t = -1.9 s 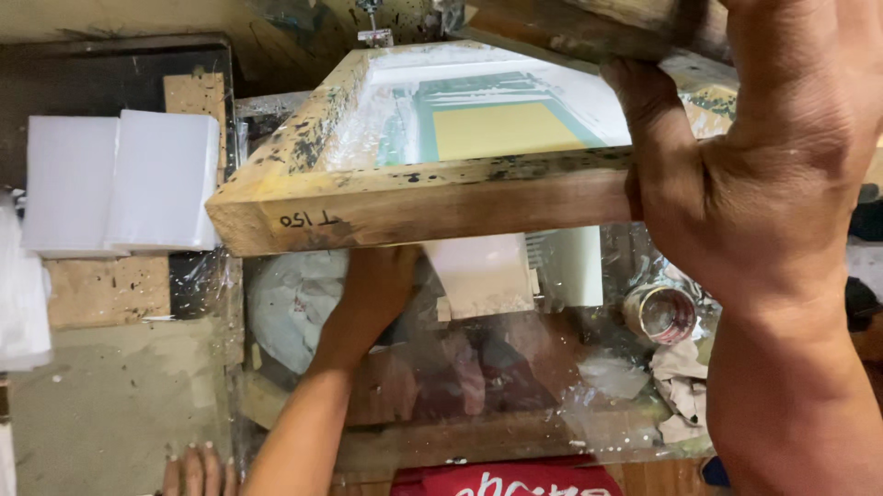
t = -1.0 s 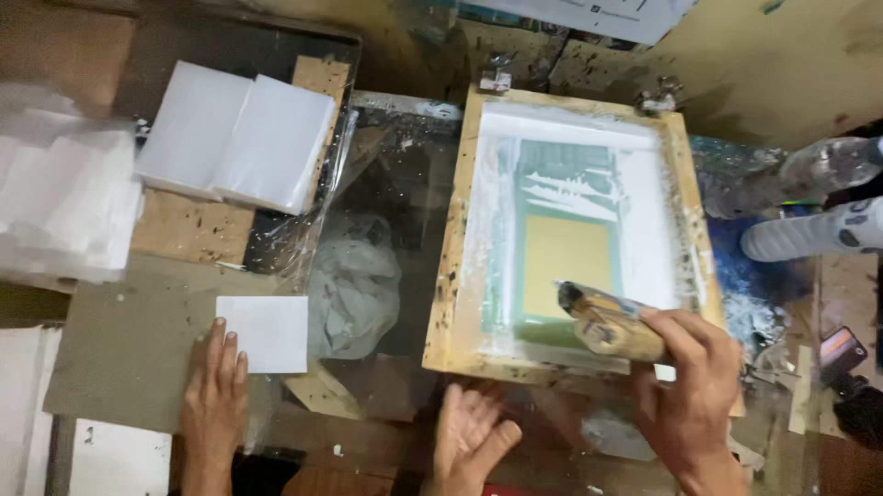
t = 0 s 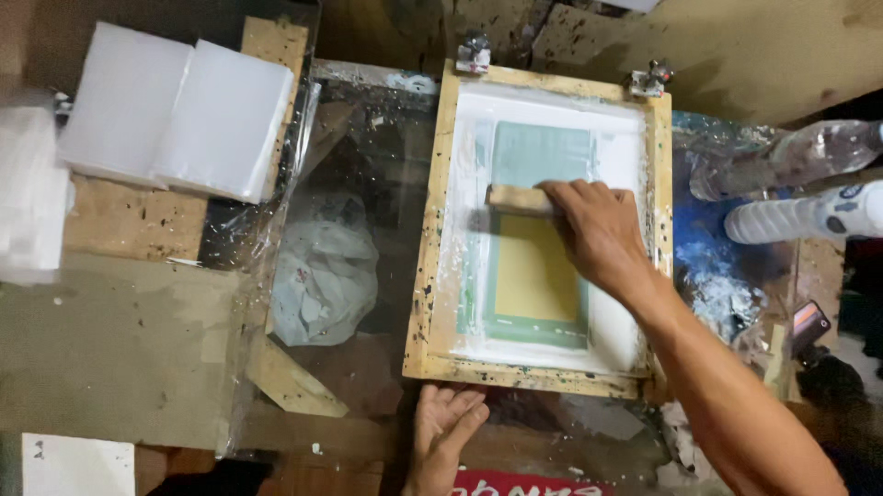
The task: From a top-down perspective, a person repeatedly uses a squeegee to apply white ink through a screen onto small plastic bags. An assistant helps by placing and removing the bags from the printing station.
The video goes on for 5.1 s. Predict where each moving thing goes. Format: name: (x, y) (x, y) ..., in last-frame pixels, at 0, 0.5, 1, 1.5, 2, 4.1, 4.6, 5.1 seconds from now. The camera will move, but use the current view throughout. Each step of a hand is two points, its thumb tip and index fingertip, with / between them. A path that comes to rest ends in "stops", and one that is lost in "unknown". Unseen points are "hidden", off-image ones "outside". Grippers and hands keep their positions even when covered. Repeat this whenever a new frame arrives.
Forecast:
wooden squeegee: (538, 201) (532, 358) (543, 158) (522, 308) (529, 233) hidden (781, 112) hidden
wooden screen printing frame: (542, 231) (541, 219) (539, 222) (534, 213) (537, 217) hidden (611, 165) hidden
small white-printed plastic bag: hidden hidden hidden hidden hidden (530, 264) (468, 277) (232, 320)
left hand: (481, 411)/(457, 394) (482, 402)/(452, 399) (479, 395)/(448, 402) (470, 379)/(457, 372) (474, 379)/(460, 376) (497, 199)/(495, 216) (392, 265)/(397, 259) (185, 386)/(131, 386)
right hand: (558, 217)/(542, 196) (546, 378)/(542, 345) (551, 185)/(547, 155) (547, 340)/(524, 294) (548, 258)/(535, 216) unknown

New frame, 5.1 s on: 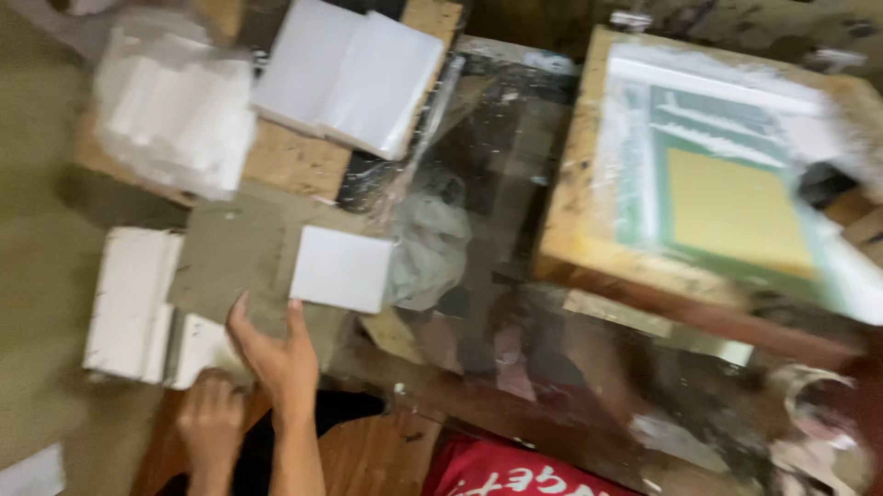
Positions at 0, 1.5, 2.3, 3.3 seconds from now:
wooden squeegee: hidden (621, 353) (632, 288) (658, 214)
left hand: (303, 314)/(265, 305) (571, 399)/(540, 388) (555, 371)/(546, 378) (565, 381)/(541, 385)

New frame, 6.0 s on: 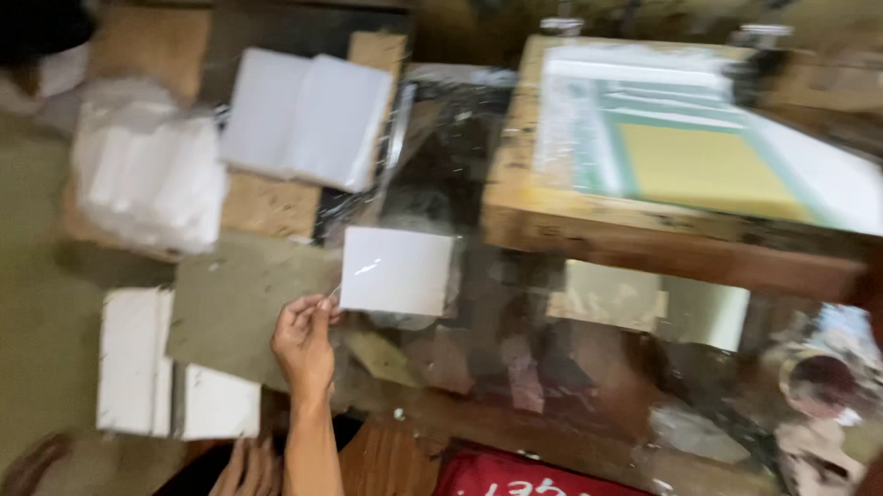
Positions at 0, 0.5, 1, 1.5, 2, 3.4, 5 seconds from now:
wooden squeegee: hidden (731, 306) (654, 127) (622, 220) (602, 347) (611, 214) hidden
wooden screen printing frame: hidden (668, 210) (628, 238) (629, 227) (624, 217) (619, 221) (683, 122)
small white-printed plastic bag: (399, 271) (319, 315) (319, 315) hidden hidden hidden hidden
left hand: (325, 312)/(321, 307) (304, 375)/(299, 374) (563, 412)/(531, 387) (568, 413)/(545, 400) (568, 405)/(544, 388) (554, 379)/(544, 367) (604, 178)/(590, 205)

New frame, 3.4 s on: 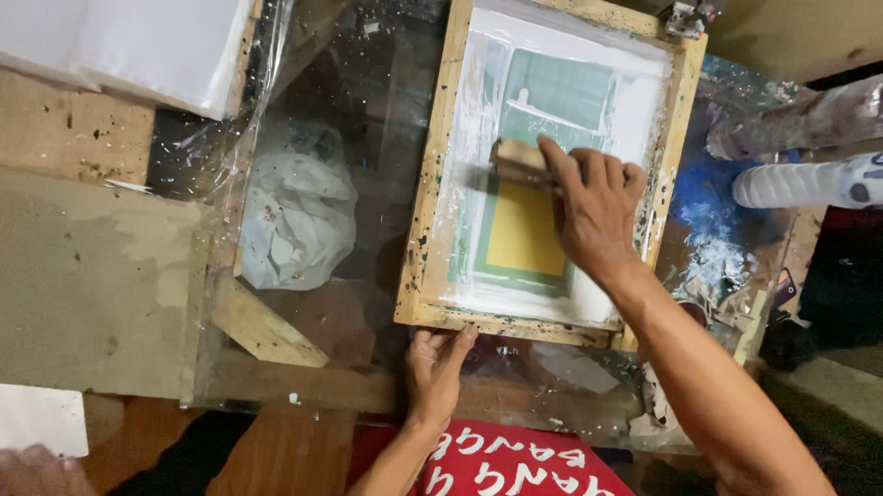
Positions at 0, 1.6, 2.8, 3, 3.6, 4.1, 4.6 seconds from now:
wooden squeegee: (541, 164) hidden (703, 151) (654, 268) (562, 75) (539, 298) (566, 130)
wooden screen printing frame: (544, 172) (612, 68) (597, 123) (607, 162) (549, 175) (556, 166) (554, 170)
small white-printed plastic bag: hidden (539, 218) (210, 258) (210, 258) (210, 258) hidden hidden
left hand: (473, 339)/(461, 326) (538, 122)/(521, 153) (152, 345)/(97, 347) (457, 382)/(439, 335) (475, 369)/(446, 336) (479, 369)/(454, 363) (481, 366)/(461, 336)
right hand: (558, 188)/(549, 147) (879, 255)/(877, 215) (706, 286)/(727, 224) (670, 294)/(718, 278) (583, 108)/(566, 69) (526, 335)/(546, 284) (584, 148)/(572, 116)

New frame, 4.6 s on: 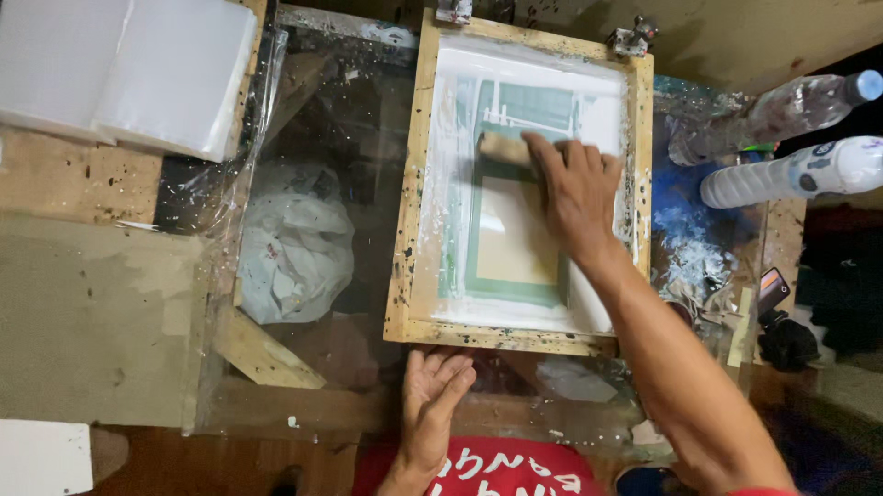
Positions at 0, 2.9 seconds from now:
wooden squeegee: (527, 152) outside
wooden screen printing frame: (523, 189) (625, 76)
left hand: (469, 378)/(450, 352) (488, 169)/(488, 185)
right hand: (545, 167)/(531, 139) (849, 20)/outside

